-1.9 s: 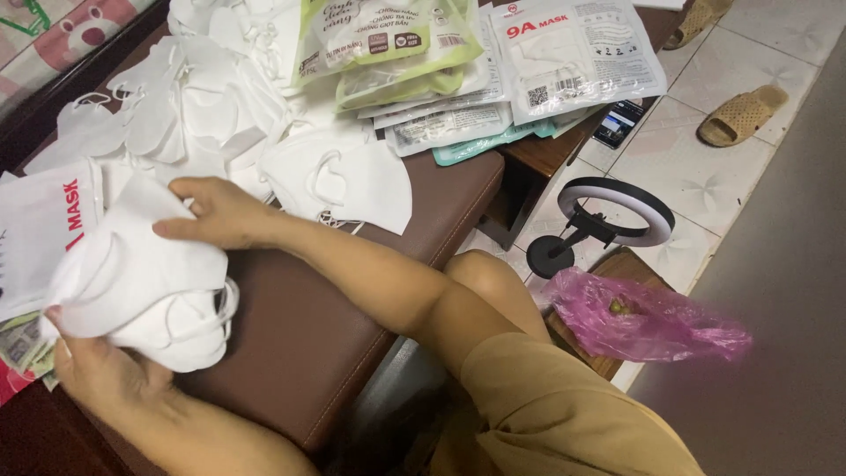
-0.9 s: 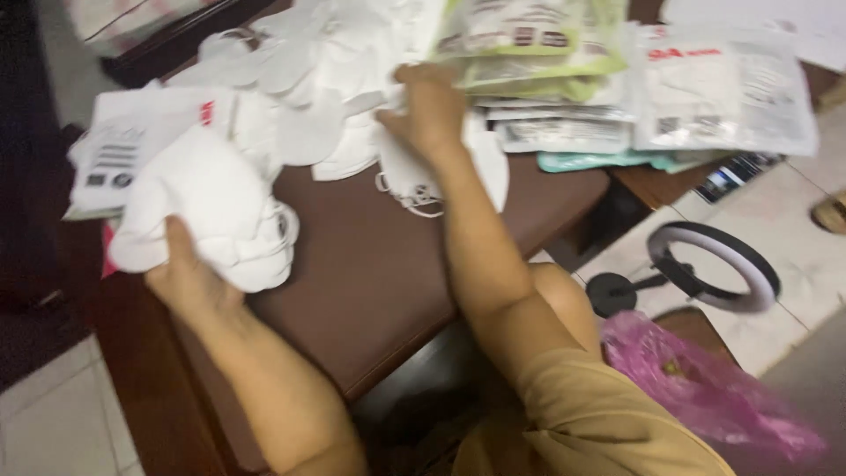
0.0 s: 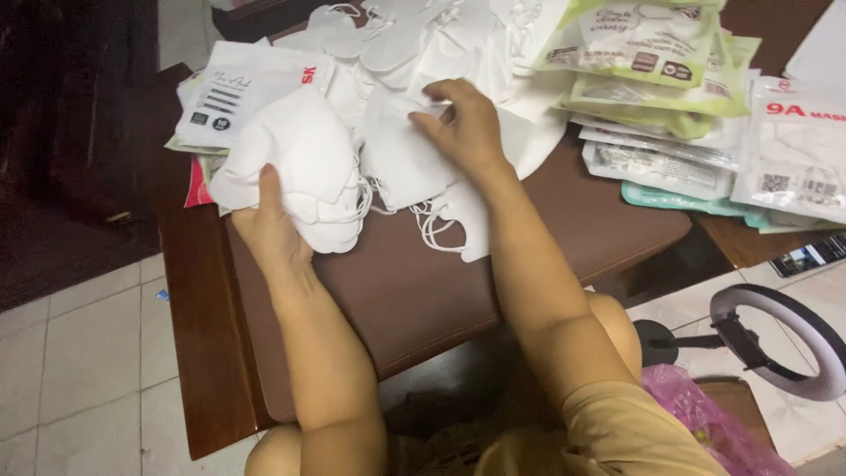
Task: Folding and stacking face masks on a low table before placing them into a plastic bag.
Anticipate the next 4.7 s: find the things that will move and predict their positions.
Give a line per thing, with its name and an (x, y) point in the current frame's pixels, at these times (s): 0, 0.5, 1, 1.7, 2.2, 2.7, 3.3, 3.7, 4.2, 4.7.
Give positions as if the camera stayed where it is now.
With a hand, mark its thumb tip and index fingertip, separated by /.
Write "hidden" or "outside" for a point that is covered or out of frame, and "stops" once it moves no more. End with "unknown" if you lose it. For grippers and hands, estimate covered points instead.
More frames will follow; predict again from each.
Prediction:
stack of white face masks: (293, 169) (305, 175) (330, 183) (358, 207) (362, 202) (335, 179) (341, 182) (340, 181) (336, 181) (358, 195)
white folded face mask: (412, 148) (399, 149) (398, 126) (372, 157) (358, 180) hidden hidden hidden hidden hidden
white folded face mask: hidden hidden hidden hidden hidden (418, 152) (418, 152) (420, 154) (419, 84) (355, 172)
left hand: (266, 162)/(254, 156) (285, 165)/(249, 160) (294, 179)/(278, 147) (326, 181)/(316, 151) (293, 160)/(323, 151) (292, 162)/(289, 158) (307, 164)/(301, 161) (306, 164)/(297, 159) (302, 172)/(300, 162) (323, 158)/(324, 158)
right hand: (416, 120)/(426, 91) (422, 164)/(427, 141) (428, 129)/(430, 115) (392, 128)/(388, 104) (365, 146)/(362, 128) (418, 153)/(430, 116) (442, 117)/(443, 109) (442, 164)/(445, 134) (462, 78)/(473, 77) (391, 145)/(395, 138)

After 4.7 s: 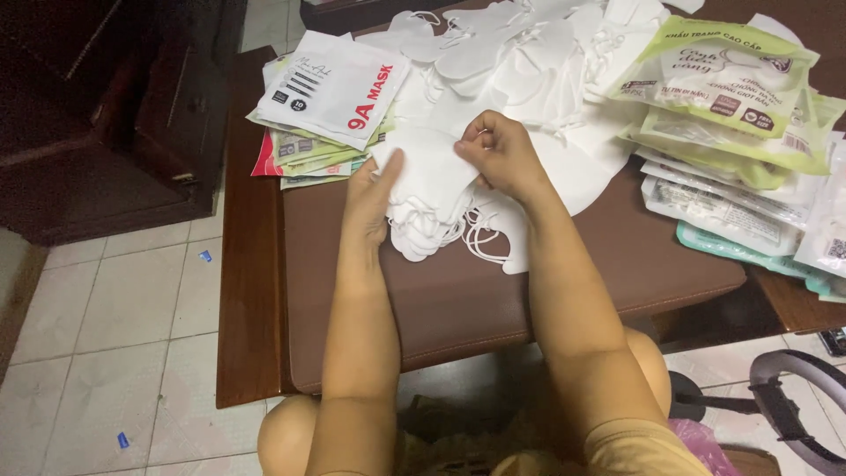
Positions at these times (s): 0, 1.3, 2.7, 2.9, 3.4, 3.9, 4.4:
stack of white face masks: (423, 192) (409, 183) (408, 174) (410, 175) (410, 176) (414, 183) (404, 174)
white folded face mask: hidden (483, 108) (408, 158) hidden hidden hidden hidden
white folded face mask: hidden hidden (489, 161) (495, 114) (518, 138) (413, 167) hidden
left hand: (398, 152)/(397, 152) (397, 161)/(395, 158) (386, 147)/(374, 137) (379, 152)/(369, 137) (374, 151)/(377, 146) (374, 147)/(386, 147) (377, 148)/(367, 142)
right hand: (463, 150)/(468, 143) (525, 106)/(535, 92) (514, 154)/(514, 142) (530, 102)/(534, 95) (531, 110)/(524, 87) (438, 144)/(442, 137) (489, 136)/(496, 128)

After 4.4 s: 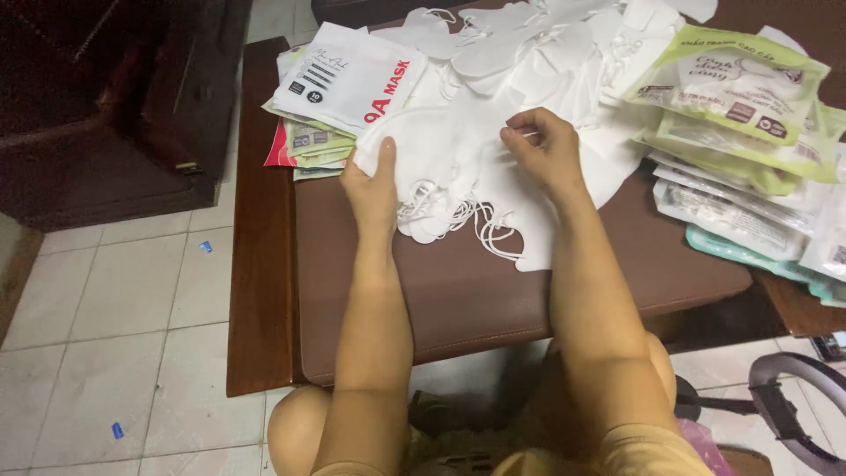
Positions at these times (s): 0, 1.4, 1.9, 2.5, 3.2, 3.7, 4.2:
stack of white face masks: (419, 168) (438, 182) (435, 161) (424, 154) (431, 170) (423, 170) (424, 163)
white folded face mask: (513, 192) (432, 169) hidden hidden hidden hidden hidden
white folded face mask: hidden hidden (514, 175) (526, 157) (430, 160) (420, 158) hidden
left hand: (394, 141)/(383, 134) (441, 156)/(428, 141) (418, 146)/(409, 126) (402, 144)/(392, 126) (416, 140)/(411, 130) (423, 158)/(407, 134) (428, 162)/(398, 134)
right hand: (504, 134)/(511, 126) (444, 168)/(445, 158) (512, 188)/(540, 148) (553, 149)/(561, 133) (443, 155)/(447, 139) (423, 153)/(439, 97) (433, 149)/(449, 93)

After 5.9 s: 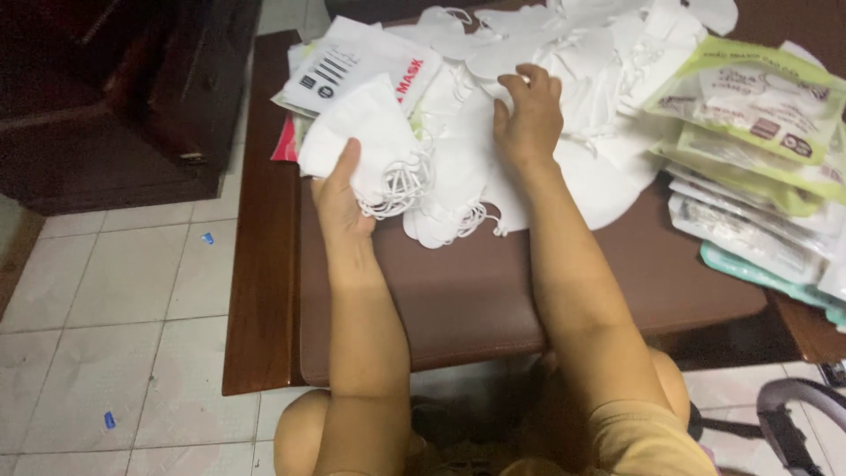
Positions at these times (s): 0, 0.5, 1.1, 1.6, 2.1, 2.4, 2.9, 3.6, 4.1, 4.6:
stack of white face masks: (364, 145) (371, 146) (377, 151) (382, 149) (405, 164) (425, 167) (439, 179) (428, 169) (445, 195) (400, 161)
white folded face mask: hidden hidden (569, 82) (588, 66) (418, 122) (437, 143) (438, 165) hidden hidden hidden
white folded face mask: hidden hidden hidden hidden hidden hidden (492, 228) (495, 244) (458, 187) hidden
left hand: (351, 148)/(344, 131) (359, 148)/(355, 132) (372, 149)/(355, 141) (371, 153)/(364, 138) (409, 147)/(386, 137) (432, 161)/(411, 143) (443, 165)/(425, 149) (426, 156)/(407, 146) (422, 149)/(424, 146) (379, 138)/(333, 117)
right hand: (502, 109)/(501, 80) (508, 101)/(500, 98) (555, 118)/(582, 78) (588, 83)/(628, 38) (435, 132)/(440, 111) (441, 161)/(450, 48) (473, 93)/(469, 92) (488, 219)/(486, 207) (473, 152)/(472, 139) (460, 185)/(434, 103)

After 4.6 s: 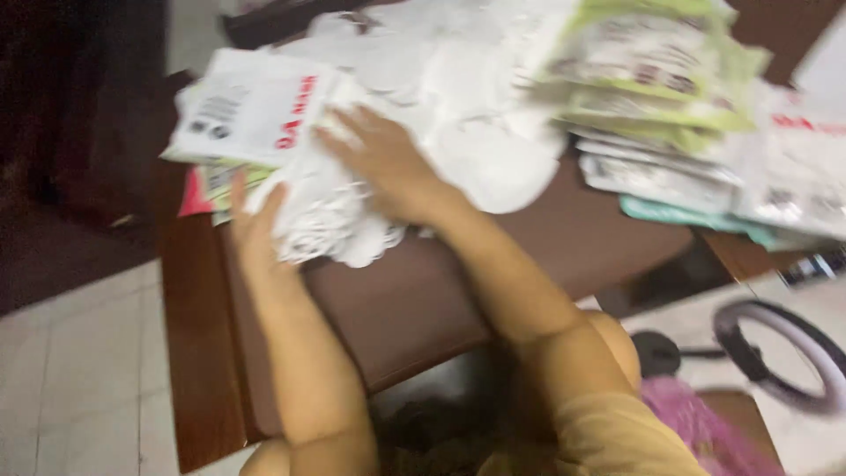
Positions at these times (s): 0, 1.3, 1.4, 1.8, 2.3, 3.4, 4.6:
stack of white face masks: (311, 196) (326, 175) (320, 180) (330, 175) (339, 182) (348, 189) (322, 179)
left hand: (283, 178)/(234, 167) (348, 198)/(326, 176) (340, 194)/(319, 174) (367, 202)/(335, 166) (393, 214)/(366, 167) (380, 211)/(303, 137) (308, 172)/(315, 163)
right hand: (378, 204)/(321, 134) (361, 208)/(356, 180) (358, 201)/(352, 179) (354, 206)/(352, 173) (358, 205)/(355, 178) (383, 208)/(379, 193) (363, 170)/(355, 102)

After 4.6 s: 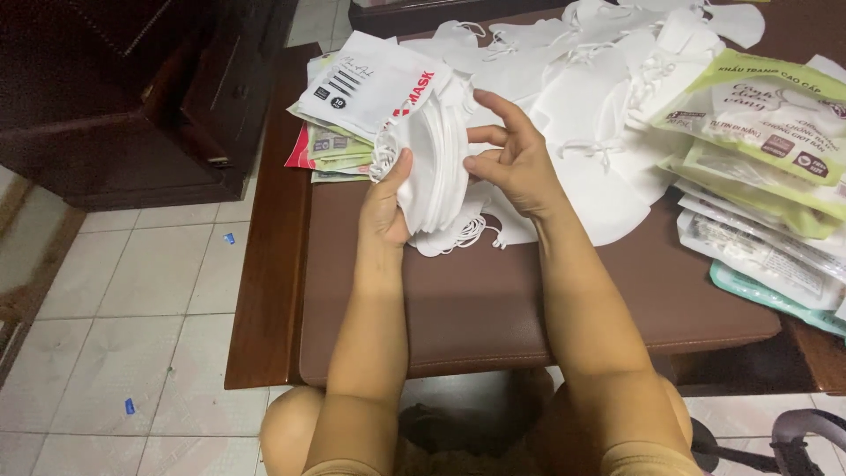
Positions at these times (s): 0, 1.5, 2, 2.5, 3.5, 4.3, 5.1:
right hand: (467, 162)/(478, 97) (470, 158)/(464, 136) (462, 167)/(460, 145) (466, 156)/(463, 133) (461, 156)/(460, 133) (461, 186)/(458, 141) (462, 157)/(455, 138)

